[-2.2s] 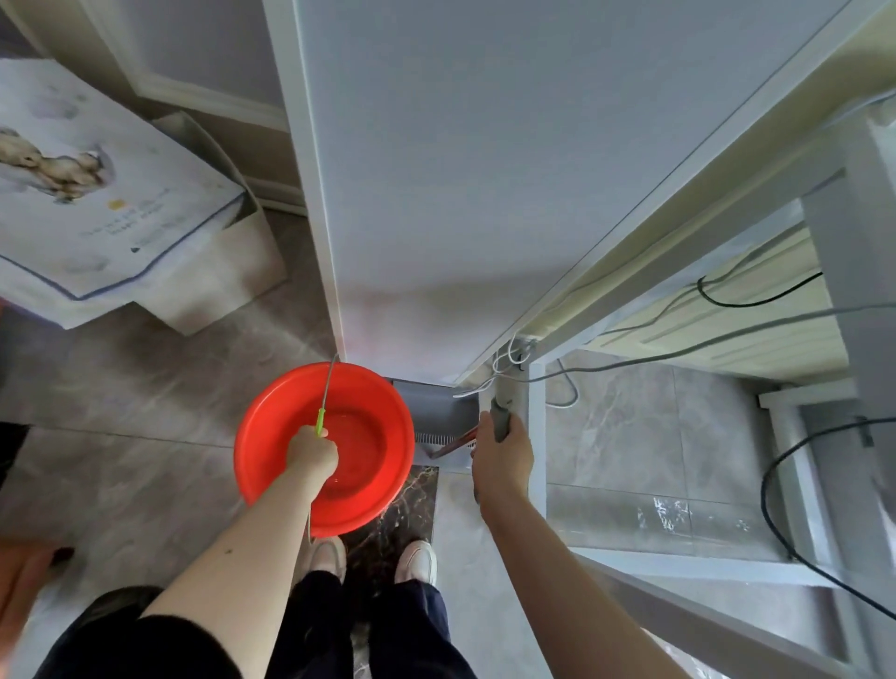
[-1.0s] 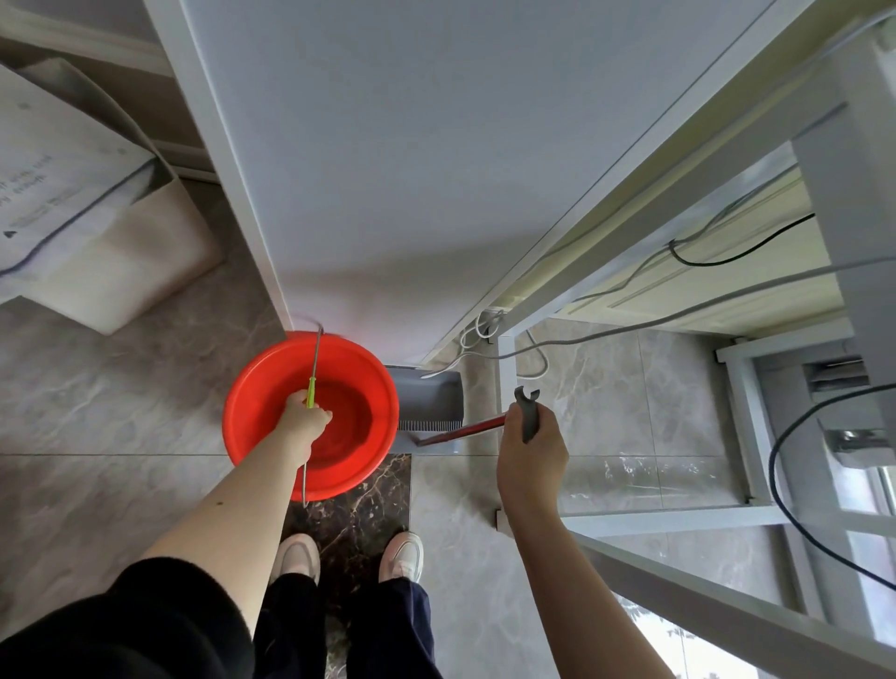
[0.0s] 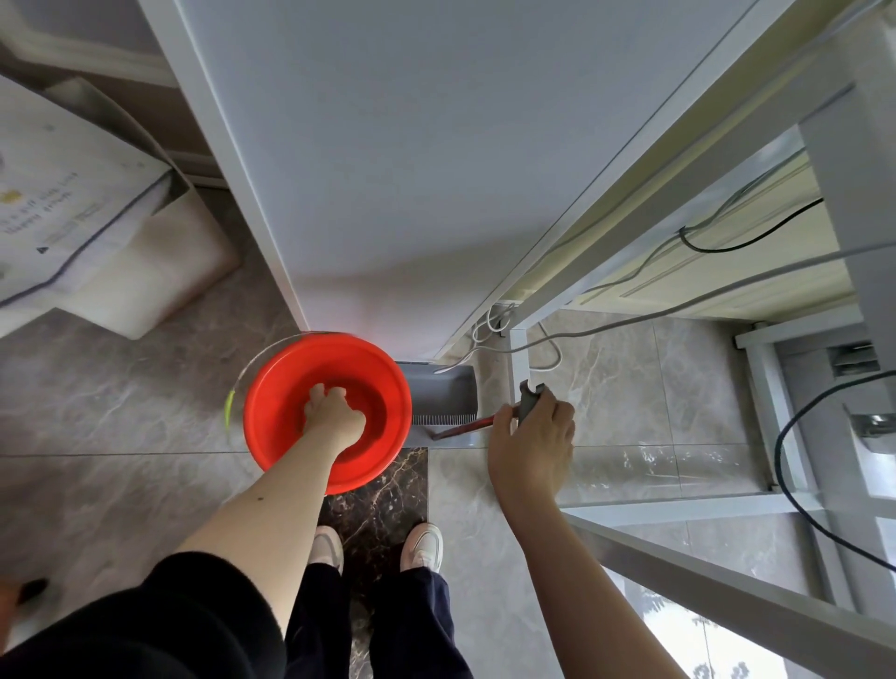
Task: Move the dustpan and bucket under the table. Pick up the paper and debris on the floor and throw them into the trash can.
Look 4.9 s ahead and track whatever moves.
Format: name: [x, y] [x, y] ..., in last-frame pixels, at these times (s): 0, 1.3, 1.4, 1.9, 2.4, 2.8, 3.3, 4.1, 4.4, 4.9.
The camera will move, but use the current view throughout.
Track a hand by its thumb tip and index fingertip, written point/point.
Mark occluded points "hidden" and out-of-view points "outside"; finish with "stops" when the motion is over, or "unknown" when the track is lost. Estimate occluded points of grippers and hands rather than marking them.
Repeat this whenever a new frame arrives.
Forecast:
left hand: [351, 409]/[339, 387] [430, 438]/[423, 409] [449, 460]/[440, 430] [594, 651]/[579, 604] outside outside outside outside outside outside
right hand: [512, 405]/[539, 390] [521, 488]/[527, 439] [530, 513]/[534, 463] outside outside outside outside outside outside outside

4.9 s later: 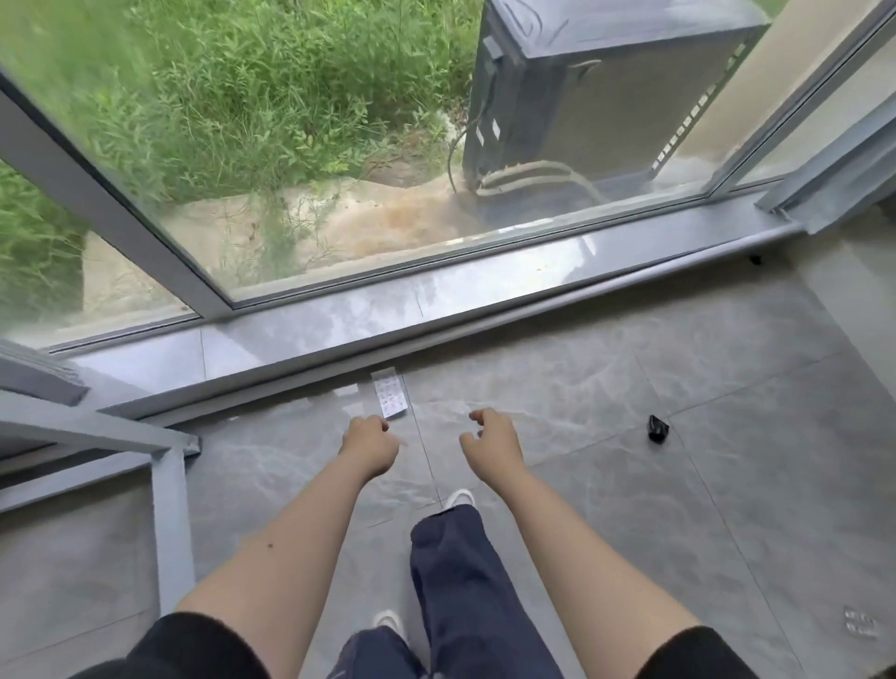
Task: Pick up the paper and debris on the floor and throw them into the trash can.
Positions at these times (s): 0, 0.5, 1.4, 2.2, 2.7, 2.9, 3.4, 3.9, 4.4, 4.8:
white patterned paper sheet: [389, 392] [389, 392] [390, 393] [492, 363] [622, 383] [634, 394] [623, 416] [618, 411] [619, 416] [621, 399]
small black wrapper: [658, 430] [658, 430] [658, 430] [658, 430] [658, 430] [658, 430] [658, 430] [658, 428] [645, 424] [628, 414]
left hand: [386, 435]/[384, 424] [380, 376]/[382, 370] [390, 384]/[368, 382] [483, 356]/[478, 355] [621, 378]/[617, 373] [630, 383]/[632, 380] [617, 408]/[616, 408] [611, 403]/[611, 402] [610, 408]/[616, 410] [630, 395]/[622, 405]
right hand: [467, 433]/[471, 415] [432, 386]/[431, 377] [402, 400]/[408, 402] [507, 369]/[503, 362] [630, 395]/[632, 387] [644, 407]/[648, 400] [646, 437]/[650, 438] [654, 426]/[651, 431] [646, 426]/[646, 427] [633, 421]/[629, 420]

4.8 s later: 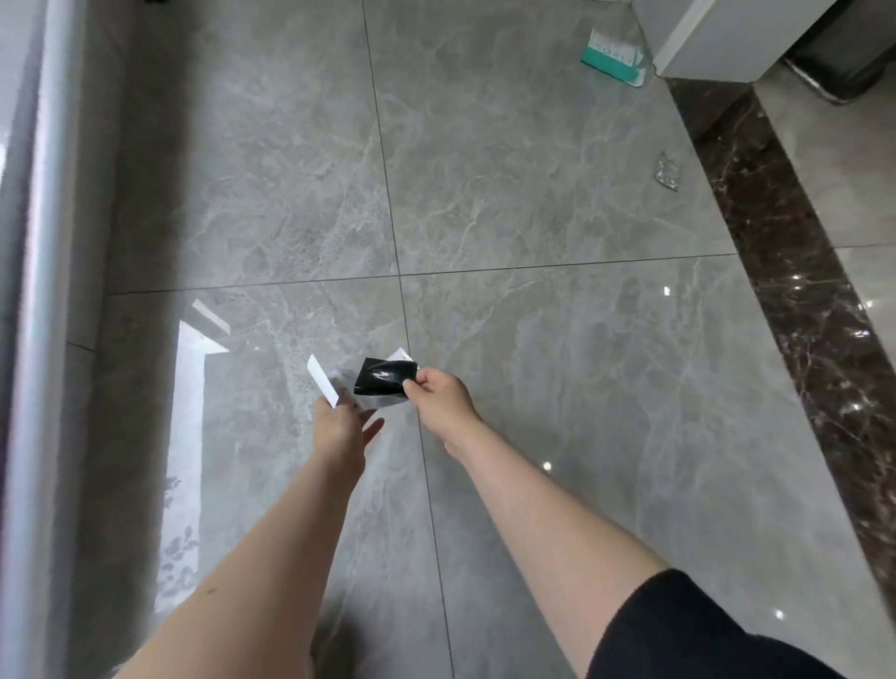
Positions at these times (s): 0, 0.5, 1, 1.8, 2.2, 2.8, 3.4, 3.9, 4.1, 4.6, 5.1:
white patterned paper sheet: [350, 388] [263, 382] [376, 168] outside outside outside outside [603, 17] [603, 32] [605, 37] [604, 17]
small black wrapper: [385, 377] [346, 388] [355, 232] outside outside outside outside [587, 20] [587, 33] [590, 37] [589, 12]
left hand: [347, 371]/[363, 381] [277, 425]/[312, 381] [365, 148]/[391, 208] outside outside outside outside [600, 3]/[589, 11] [597, 21]/[594, 22] [603, 19]/[595, 31] outside/[589, 9]
right hand: [406, 382]/[401, 386] [386, 399]/[382, 412] [419, 241]/[422, 269] outside outside outside outside [631, 37]/[638, 48] [629, 51]/[631, 69] [630, 46]/[625, 61] [625, 29]/[619, 44]

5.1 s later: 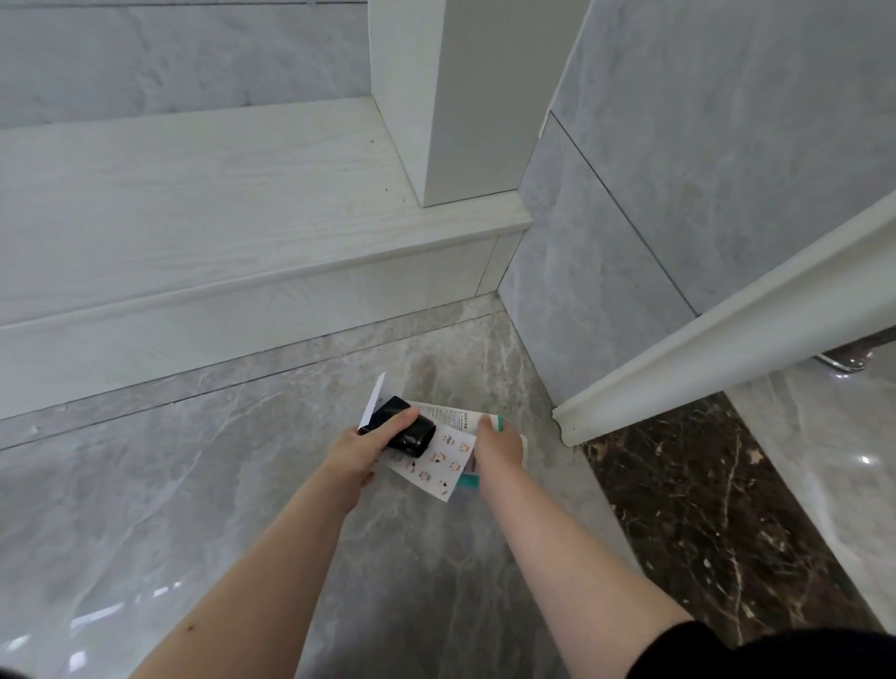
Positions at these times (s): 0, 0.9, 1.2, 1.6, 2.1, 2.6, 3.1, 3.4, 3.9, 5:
white patterned paper sheet: [427, 454] [536, 499] [584, 551] [594, 579] [601, 574] [616, 562] [700, 634] outside hidden hidden
small black wrapper: [402, 427] [514, 473] [566, 517] [580, 546] [584, 537] [608, 527] [693, 590] outside hidden hidden
white and teal box: [459, 441] [556, 525] [599, 585] [604, 613] [607, 603] [624, 597] [699, 678] outside hidden hidden
silver blister pack: outside outside outside outside outside [680, 577] outside outside hidden hidden
left hand: [416, 409]/[400, 425] [537, 476]/[523, 469] [598, 527]/[569, 514] [609, 556]/[584, 537] [612, 546]/[589, 529] [635, 533]/[609, 518] [725, 603]/[702, 579] outside unknown
right hand: [484, 418]/[482, 421] [594, 510]/[577, 517] [659, 587]/[641, 596] outside outside [700, 567]/[691, 580] [781, 663]/outside outside unknown

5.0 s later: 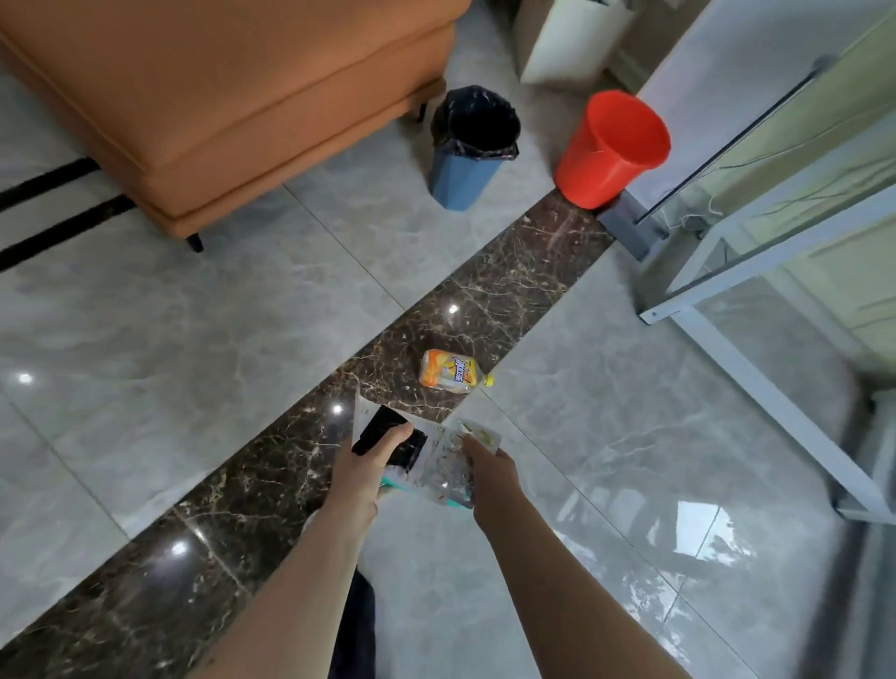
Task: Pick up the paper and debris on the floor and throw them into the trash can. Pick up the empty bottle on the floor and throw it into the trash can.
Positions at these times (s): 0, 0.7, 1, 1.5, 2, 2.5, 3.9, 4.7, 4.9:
white patterned paper sheet: [416, 448] [449, 205] [448, 145] [469, 76] [494, 99] [502, 113] hidden hidden hidden
small black wrapper: [391, 438] [432, 183] [432, 122] [459, 48] [490, 78] hidden hidden hidden hidden
white and teal box: [427, 480] [454, 217] [454, 152] [470, 76] [494, 99] hidden hidden hidden hidden
silver blister pack: [469, 459] [492, 203] [486, 140] [501, 79] [519, 95] [502, 91] hidden hidden hidden
left hand: [409, 426]/[390, 429] [449, 170]/[432, 184] [448, 107]/[433, 126] [475, 36]/[461, 54] [504, 65]/[482, 87] [489, 97]/[469, 115] [528, 209]/[518, 222] [488, 347]/[487, 343] [478, 358]/[483, 349]
right hand: [459, 438]/[460, 444] [485, 203]/[483, 217] [483, 142]/[486, 157] [498, 85]/[499, 97] [517, 100]/[515, 116] [504, 105]/[503, 116] [524, 219]/[522, 228] [454, 361]/[452, 367] [449, 372]/[448, 378]

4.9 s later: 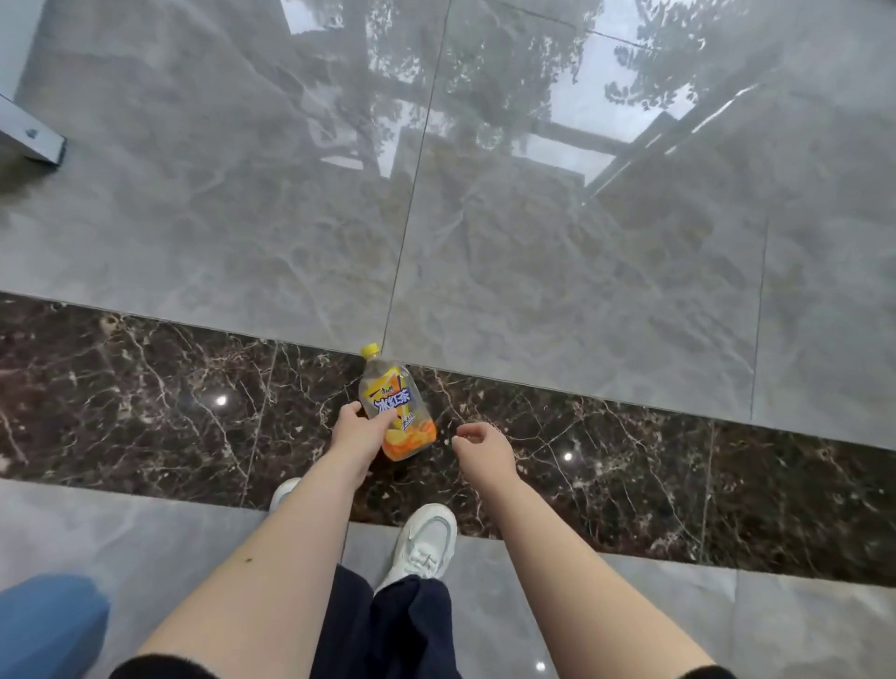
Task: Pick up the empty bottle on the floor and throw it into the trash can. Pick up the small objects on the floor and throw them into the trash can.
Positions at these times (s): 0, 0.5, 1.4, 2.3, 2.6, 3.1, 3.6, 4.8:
yellow-labeled plastic bottle: [396, 406] [396, 405] [339, 377] outside outside outside outside hidden
left hand: [393, 406]/[358, 400] [404, 392]/[373, 397] [311, 367]/[292, 371] outside outside outside outside unknown
right hand: [458, 439]/[457, 429] [409, 392]/[422, 386] [340, 360]/[358, 342] outside outside outside outside unknown

